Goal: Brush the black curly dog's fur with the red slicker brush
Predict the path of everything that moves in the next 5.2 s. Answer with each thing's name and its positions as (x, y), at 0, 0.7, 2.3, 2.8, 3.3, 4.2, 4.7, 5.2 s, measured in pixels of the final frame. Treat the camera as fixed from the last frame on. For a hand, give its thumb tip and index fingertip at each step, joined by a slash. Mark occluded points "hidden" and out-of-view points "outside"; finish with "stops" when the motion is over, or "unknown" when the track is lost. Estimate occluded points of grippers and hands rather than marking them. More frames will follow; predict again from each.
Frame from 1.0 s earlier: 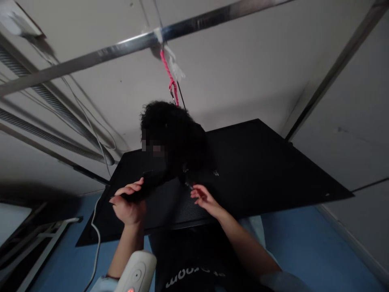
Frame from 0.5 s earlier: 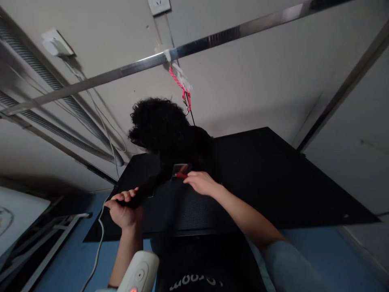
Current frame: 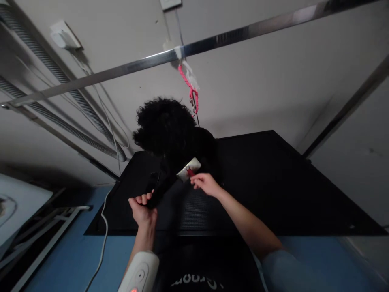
red slicker brush: (190, 170) (218, 170) (247, 189) (257, 165) (263, 157) (254, 187) (290, 179) (255, 180)
black curly dog: (178, 143) (174, 154) (218, 143) (222, 145) (226, 146) (221, 153) (224, 155) (218, 145)
left hand: (134, 198)/(139, 206) (191, 191)/(194, 190) (242, 152)/(251, 158) unknown
right hand: (194, 181)/(189, 181) (219, 180)/(216, 179) (257, 179)/(263, 182) (259, 174)/(259, 170) (261, 162)/(262, 159) (252, 192)/(252, 185) (294, 182)/(299, 181) (295, 212)/(263, 190)

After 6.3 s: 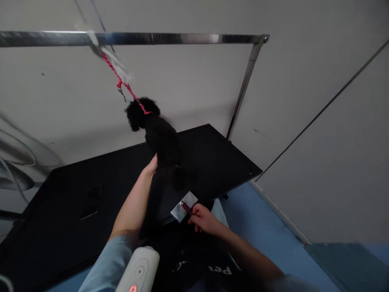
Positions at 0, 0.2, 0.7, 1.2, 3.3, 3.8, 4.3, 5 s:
red slicker brush: (185, 208) (181, 172) (192, 166) (183, 187) (179, 185) (173, 196) (181, 203) (200, 184)
left hand: (161, 149)/(165, 148) (164, 147)/(169, 146) (167, 145)/(178, 147) (163, 147)/(179, 151) unknown
right hand: (190, 215)/(192, 211) (187, 193)/(187, 187) (190, 186)/(189, 185) (180, 189)/(181, 190) (178, 203)/(177, 205) (176, 204)/(175, 207) (182, 203)/(183, 205) (199, 186)/(199, 190)

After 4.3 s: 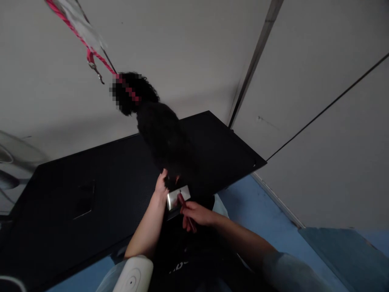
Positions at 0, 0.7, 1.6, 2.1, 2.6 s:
red slicker brush: (181, 200) (201, 178) (211, 170) (171, 73) (131, 107)
black curly dog: (161, 131) (160, 132) (147, 135) (142, 136) (137, 145)
pink grooming leash: (94, 53) (94, 53) (94, 53) (94, 53) (77, 68)
right hand: (182, 201)/(182, 203) (199, 180)/(200, 184) (204, 177)/(205, 180) (163, 91)/(161, 93) (136, 122)/(137, 125)

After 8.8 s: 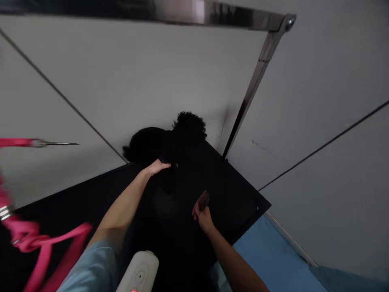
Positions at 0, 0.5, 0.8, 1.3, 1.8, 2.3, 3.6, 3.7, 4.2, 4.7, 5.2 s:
red slicker brush: (202, 203) (107, 184) (107, 207) outside outside outside (139, 261) (138, 277) (134, 282) outside (147, 276)
black curly dog: (165, 144) (98, 226) (95, 220) outside outside (106, 291) (131, 258) (133, 252) (125, 262) (126, 260) (132, 258)
right hand: (195, 203)/(195, 212) (107, 196)/(112, 194) (86, 231)/(92, 231) outside outside outside (136, 267)/(146, 261) (133, 274)/(142, 265) (142, 274)/(147, 267) outside/(129, 290) (137, 283)/(146, 267)

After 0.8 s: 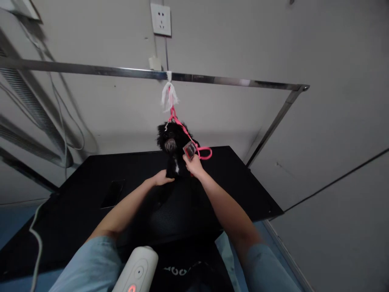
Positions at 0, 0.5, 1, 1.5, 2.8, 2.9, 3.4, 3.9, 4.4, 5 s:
red slicker brush: (190, 151) (171, 200) (158, 234) (189, 245) (194, 183) (192, 190) (187, 194) (176, 210) (197, 190) (199, 186)
black curly dog: (178, 158) (179, 172) (177, 186) (176, 190) (180, 191) (182, 189) (179, 189) (180, 188) (181, 190) (184, 187)
left hand: (173, 178)/(173, 174) (178, 168)/(178, 166) (154, 212)/(155, 181) (159, 219)/(156, 213) (169, 220)/(169, 219) (169, 220)/(169, 219) (165, 221)/(165, 219) (176, 223)/(176, 214) (178, 222)/(178, 213) (176, 215)/(176, 214)
right hand: (181, 157)/(181, 159) (173, 204)/(172, 206) (163, 233)/(163, 230) (186, 255)/(187, 242) (193, 183)/(196, 185) (191, 186)/(193, 187) (193, 190)/(193, 191) (185, 194)/(187, 193) (194, 189)/(196, 188) (195, 183)/(196, 184)

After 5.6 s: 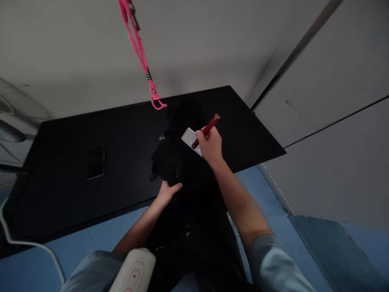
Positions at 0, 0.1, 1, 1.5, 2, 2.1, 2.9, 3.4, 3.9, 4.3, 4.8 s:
red slicker brush: (196, 141) (181, 167) (196, 174) (208, 157) (183, 167) (199, 145) (183, 165) (213, 146) (191, 150) (196, 138) (198, 155)
black curly dog: (178, 146) (180, 142) (180, 150) (179, 150) (179, 149) (179, 150) (172, 153) (179, 137) (176, 141) (177, 149) (179, 149)
left hand: (182, 183)/(178, 174) (183, 188)/(178, 177) (191, 199)/(183, 184) (188, 192)/(183, 181) (183, 193)/(183, 182) (181, 196)/(181, 184) (158, 205)/(157, 199) (185, 154)/(187, 153) (177, 179)/(180, 177) (171, 198)/(176, 185) (170, 194)/(178, 190)
right hand: (188, 141)/(190, 140) (184, 151)/(186, 150) (196, 164)/(198, 162) (205, 155)/(206, 152) (183, 159)/(189, 156) (184, 154)/(189, 150) (186, 152)/(187, 155) (218, 140)/(218, 142) (193, 137)/(195, 137) (186, 139)/(190, 137) (193, 149)/(196, 146)

